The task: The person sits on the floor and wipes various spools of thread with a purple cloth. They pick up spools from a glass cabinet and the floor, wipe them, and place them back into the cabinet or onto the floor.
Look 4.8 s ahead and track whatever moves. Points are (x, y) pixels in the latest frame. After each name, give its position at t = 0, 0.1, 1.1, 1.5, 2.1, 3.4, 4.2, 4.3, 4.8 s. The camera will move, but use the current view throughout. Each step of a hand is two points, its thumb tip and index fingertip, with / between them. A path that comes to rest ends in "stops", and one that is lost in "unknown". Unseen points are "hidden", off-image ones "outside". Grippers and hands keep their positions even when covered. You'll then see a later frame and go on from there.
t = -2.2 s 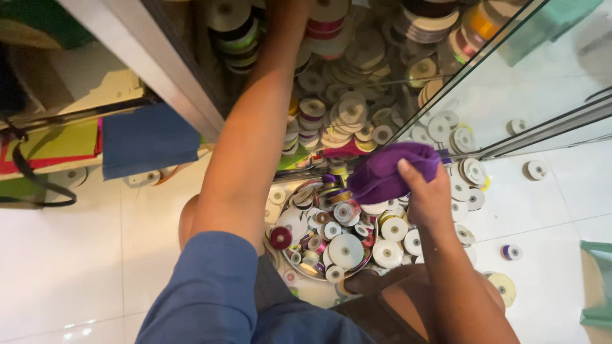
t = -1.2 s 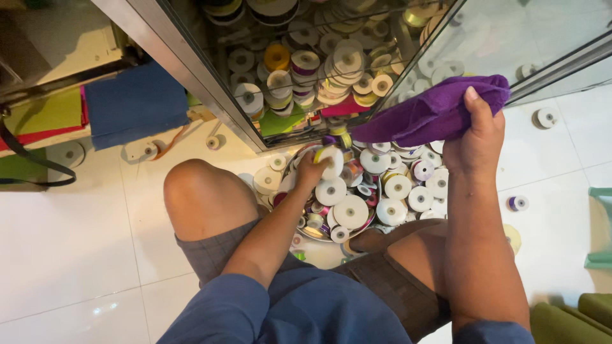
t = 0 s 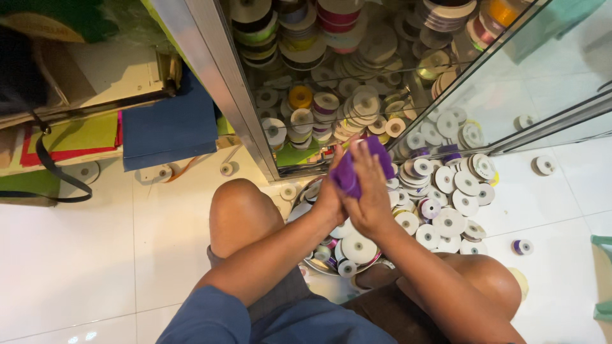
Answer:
purple cloth: (361, 164) (362, 168) (405, 165) (343, 178) (376, 179) (372, 167) (366, 171) (365, 167) (389, 174)
white spool of neon yellow ribbon: hidden hidden (350, 158) (351, 157) (344, 161) (353, 170) (346, 172) (349, 182) (344, 164)
left hand: (343, 148)/(367, 156) (350, 152)/(371, 160) (332, 141)/(348, 138) (327, 142)/(351, 148) (321, 137)/(350, 137) (342, 157)/(349, 138) (328, 148)/(356, 148) (338, 157)/(367, 160) (314, 141)/(350, 134)
right hand: (340, 193)/(349, 157) (346, 191)/(358, 152) (415, 164)/(419, 153) (341, 198)/(346, 177) (378, 179)/(384, 163) (379, 162)/(380, 147) (365, 184)/(369, 167) (359, 186)/(362, 169) (399, 170)/(410, 148)

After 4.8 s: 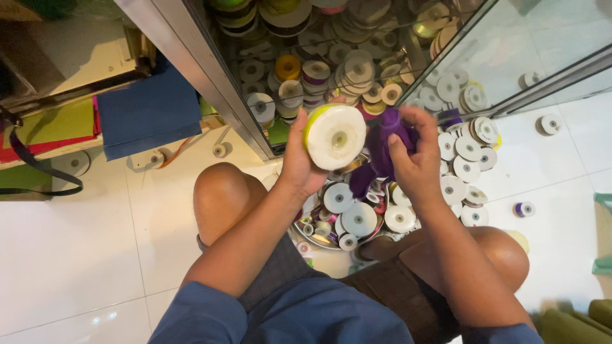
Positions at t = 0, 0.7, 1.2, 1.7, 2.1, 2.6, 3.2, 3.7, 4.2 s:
purple cloth: (384, 145) (368, 179) (364, 178) (362, 180) (362, 179) (362, 180) (360, 179) (369, 165) (350, 146)
white spool of neon yellow ribbon: (336, 137) (347, 148) (346, 145) (345, 148) (348, 148) (347, 149) (344, 147) (343, 141) (346, 168)
left hand: (301, 114)/(340, 103) (327, 122)/(355, 119) (326, 120)/(354, 118) (327, 123)/(354, 120) (329, 122)/(356, 120) (329, 125)/(356, 122) (321, 126)/(350, 123) (330, 129)/(347, 112) (339, 145)/(357, 146)
right hand: (394, 140)/(405, 115) (347, 167)/(361, 128) (348, 163)/(360, 131) (349, 162)/(359, 131) (347, 162)/(360, 132) (347, 165)/(359, 132) (346, 165)/(357, 131) (353, 155)/(378, 116) (348, 161)/(346, 141)

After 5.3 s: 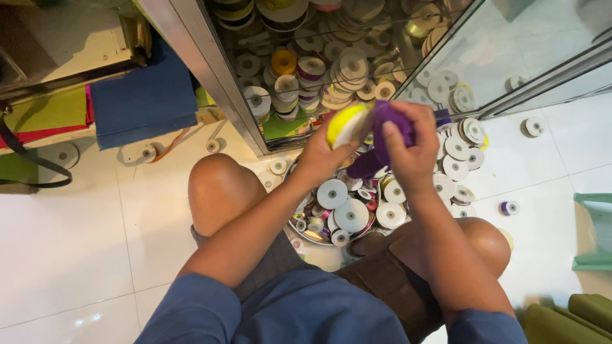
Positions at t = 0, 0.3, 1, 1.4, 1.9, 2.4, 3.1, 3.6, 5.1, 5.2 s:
purple cloth: (384, 136) (359, 141) (377, 152) (390, 141) (367, 156) (377, 158) (369, 146) (367, 157) (388, 164) (392, 164)
white spool of neon yellow ribbon: (348, 126) (344, 132) (351, 138) (356, 136) (349, 139) (358, 133) (347, 137) (349, 136) (352, 134) (354, 135)
left hand: (358, 156)/(350, 124) (338, 151)/(354, 110) (361, 155)/(359, 125) (362, 163)/(358, 128) (353, 155)/(357, 125) (360, 154)/(358, 124) (351, 154)/(356, 121) (351, 157)/(356, 125) stops
right hand: (388, 127)/(396, 109) (364, 145)/(356, 131) (379, 138)/(380, 115) (386, 137)/(393, 119) (376, 148)/(363, 129) (387, 132)/(392, 106) (376, 140)/(366, 124) (377, 138)/(373, 118) (383, 136)/(384, 129) (382, 138)/(383, 130)

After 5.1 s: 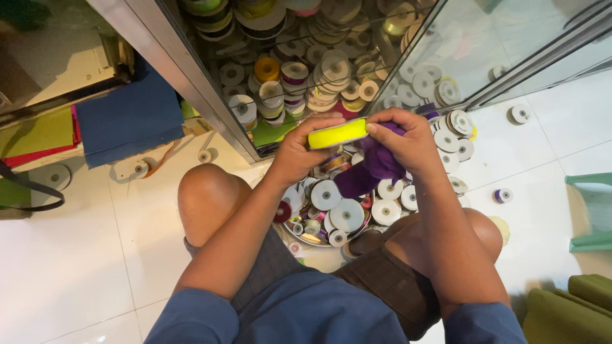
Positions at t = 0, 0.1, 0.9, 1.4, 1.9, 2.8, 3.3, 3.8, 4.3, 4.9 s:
purple cloth: (375, 161) (379, 161) (391, 142) (371, 149) (371, 146) (378, 152) (375, 166) (364, 167) (339, 111) (295, 17)
white spool of neon yellow ribbon: (338, 134) (339, 135) (338, 138) (335, 135) (338, 135) (334, 131) (336, 137) (325, 120) (329, 42) hidden
left hand: (341, 153)/(342, 126) (341, 154)/(343, 129) (340, 159)/(342, 128) (338, 159)/(337, 126) (342, 157)/(340, 123) (334, 152)/(330, 122) (339, 156)/(340, 127) (318, 128)/(315, 119) (302, 60)/(305, 63) (298, 61)/(304, 57)
right hand: (368, 134)/(368, 127) (367, 136)/(368, 128) (373, 133)/(369, 130) (373, 132)/(366, 129) (374, 131)/(370, 133) (371, 143)/(370, 129) (368, 149)/(363, 129) (358, 137)/(359, 117) (347, 59)/(344, 59) outside

